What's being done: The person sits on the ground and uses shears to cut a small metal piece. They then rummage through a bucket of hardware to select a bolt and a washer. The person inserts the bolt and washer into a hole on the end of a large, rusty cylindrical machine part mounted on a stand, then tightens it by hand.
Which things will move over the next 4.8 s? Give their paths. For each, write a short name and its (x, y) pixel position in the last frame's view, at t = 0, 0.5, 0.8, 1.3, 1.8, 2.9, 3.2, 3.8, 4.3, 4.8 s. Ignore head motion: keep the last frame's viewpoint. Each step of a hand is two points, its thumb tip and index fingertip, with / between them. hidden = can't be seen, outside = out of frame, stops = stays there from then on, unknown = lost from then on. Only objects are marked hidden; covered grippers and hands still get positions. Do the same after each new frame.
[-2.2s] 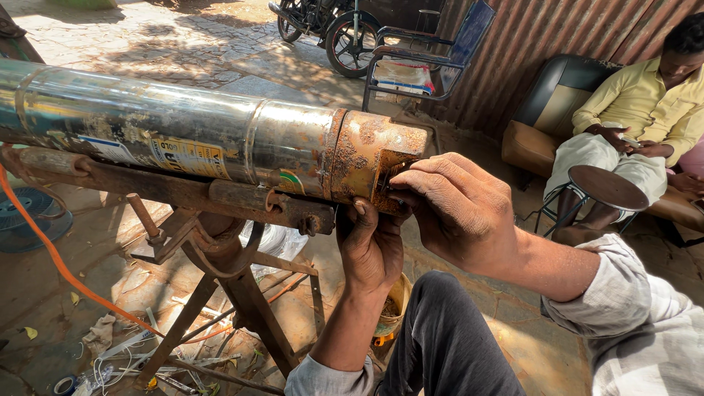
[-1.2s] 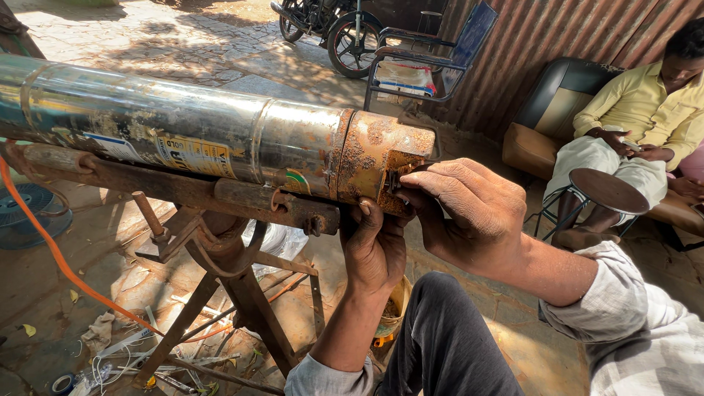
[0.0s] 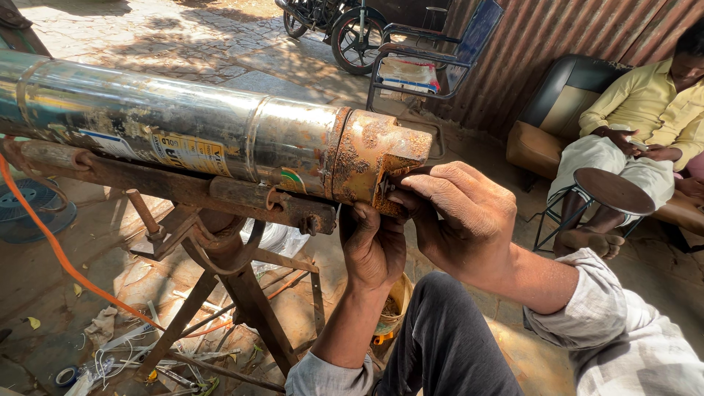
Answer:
right hand: (404, 194)/(409, 180) (401, 193)/(409, 177) (407, 197)/(409, 181) (406, 194)/(411, 181) (409, 194)/(408, 174) (413, 203)/(416, 178) (416, 200)/(408, 184) (420, 195)/(411, 181) (404, 191)/(410, 175) (426, 205)/(404, 174)

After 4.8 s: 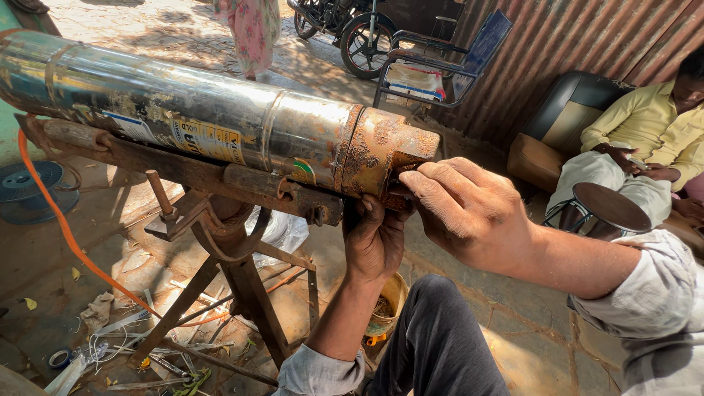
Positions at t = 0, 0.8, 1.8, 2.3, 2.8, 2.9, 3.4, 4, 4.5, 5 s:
rusty cast end cap: (386, 154) (380, 184) stops
left hand: (369, 199)/(384, 174) (351, 260)/(355, 220) (451, 258)/(446, 235) outside outside outside outside outside outside outside
right hand: (426, 203)/(406, 172) (416, 214)/(432, 164) (364, 260)/(362, 239) unknown

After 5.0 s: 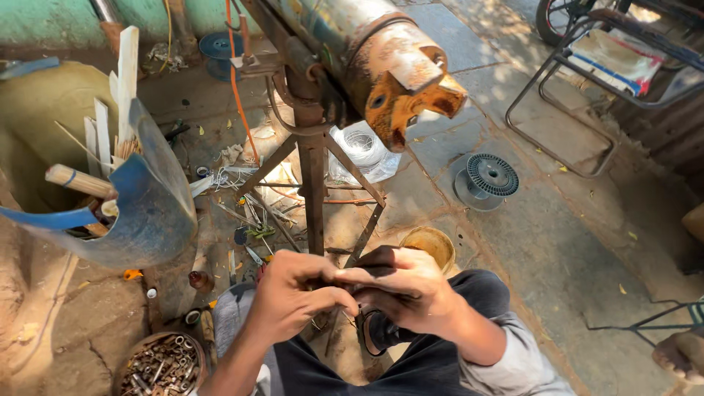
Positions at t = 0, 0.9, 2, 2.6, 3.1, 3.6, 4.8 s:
rusty cast end cap: (405, 82) (405, 82) (385, 79) stops
thin rusty metal rod: (343, 279) (397, 144) (384, 121) (383, 118) hidden hidden hidden
left hand: (351, 298)/(345, 296) (336, 147)/(366, 159) (343, 122)/(398, 119) (343, 117)/(389, 112) (323, 133)/(381, 117) (315, 151)/(364, 123) (324, 131)/(367, 124)
right hand: (358, 303)/(342, 273) (410, 164)/(432, 151) (368, 144)/(381, 124) (376, 137)/(388, 119) (376, 142)/(395, 123) (371, 140)/(383, 115) (368, 136)/(393, 123)

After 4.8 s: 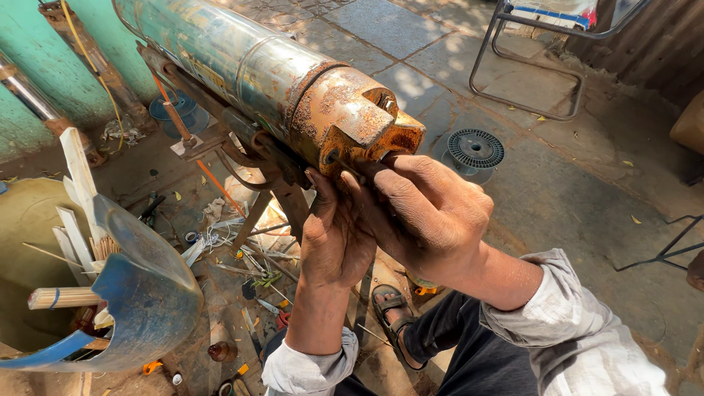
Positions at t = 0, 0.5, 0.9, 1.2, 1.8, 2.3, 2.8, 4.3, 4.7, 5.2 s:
rusty cast end cap: (359, 119) (355, 117) (353, 116) (355, 116) (354, 117) (352, 117) (349, 126) (358, 136) (356, 132) (346, 132)
thin rusty metal rod: hidden hidden hidden hidden hidden hidden hidden (369, 180) (354, 174) (342, 171)
left hand: (307, 187)/(349, 164) (311, 176)/(351, 151) (312, 176)/(356, 150) (314, 173)/(356, 145) (321, 175)/(364, 149) (341, 169)/(378, 142) (349, 176)/(372, 146) (345, 193)/(373, 144) (349, 188)/(381, 152) (343, 182)/(368, 153)
right hand: (358, 191)/(382, 174) (353, 198)/(359, 168) (364, 186)/(376, 169) (365, 183)/(377, 167) (365, 189)/(376, 172) (372, 177)/(376, 158) (402, 173)/(407, 155) (380, 176)/(365, 156) (375, 189)/(361, 162) (356, 186)/(350, 161)

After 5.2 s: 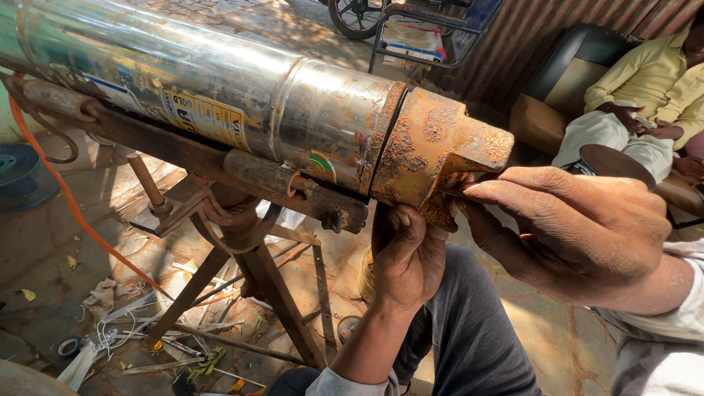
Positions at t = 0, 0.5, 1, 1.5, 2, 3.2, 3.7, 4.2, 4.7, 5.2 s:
rusty cast end cap: (435, 152) (418, 150) (408, 146) (397, 142) (401, 141) (396, 131) (396, 131) (403, 130) (418, 131) (410, 134)
thin rusty metal rod: (458, 195) hidden hidden hidden hidden hidden hidden hidden (496, 217) (455, 230)
left hand: (407, 211)/(418, 175) (389, 208)/(410, 179) (384, 207)/(404, 165) (365, 205)/(392, 163) (378, 205)/(406, 151) (369, 192)/(399, 149) (370, 194)/(400, 154) (375, 194)/(403, 155) (392, 189)/(432, 137) (383, 192)/(423, 152)
right hand: (472, 209)/(484, 180) (453, 215)/(474, 206) (460, 208)/(477, 180) (459, 231)/(460, 184) (453, 225)/(460, 203) (459, 208)/(474, 174) (448, 219)/(461, 167) (449, 216)/(469, 165) (524, 239)/(537, 215) (558, 245)/(504, 219)

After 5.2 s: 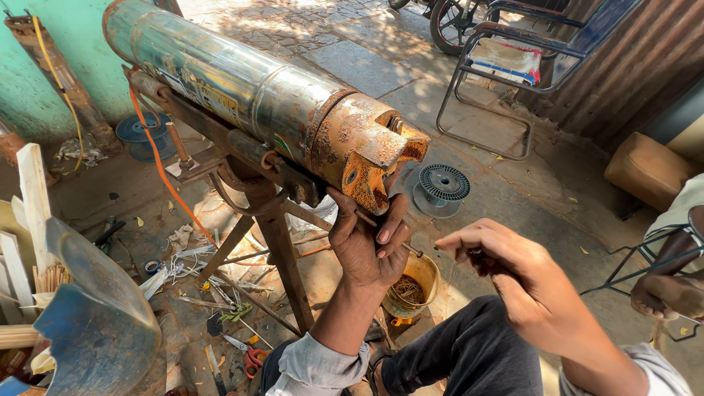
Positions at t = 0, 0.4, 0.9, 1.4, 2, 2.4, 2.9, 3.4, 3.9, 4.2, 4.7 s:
thin rusty metal rod: (394, 239) (377, 227) (372, 221) (386, 234) (370, 221) (374, 226) (378, 226) (389, 231) stops
slim dark bolt: (473, 252) (449, 272) (435, 268) (389, 181) (383, 186) (373, 181) stops
small metal washer: hidden (425, 260) (416, 253) (424, 180) (369, 186) (362, 179) stops
left hand: (333, 189)/(378, 161) (334, 188)/(376, 173) (335, 184)/(378, 181) (331, 184)/(377, 177) (337, 189)/(380, 187) stops
right hand: (486, 278)/(444, 240) (439, 247)/(423, 246) (439, 258)/(417, 249) (423, 189)/(441, 181) (388, 203)/(390, 190) (373, 207)/(377, 182) (373, 205)/(385, 182) (376, 201)/(387, 183) (377, 203)/(394, 186) (380, 208)/(390, 183) (375, 207)/(387, 180)

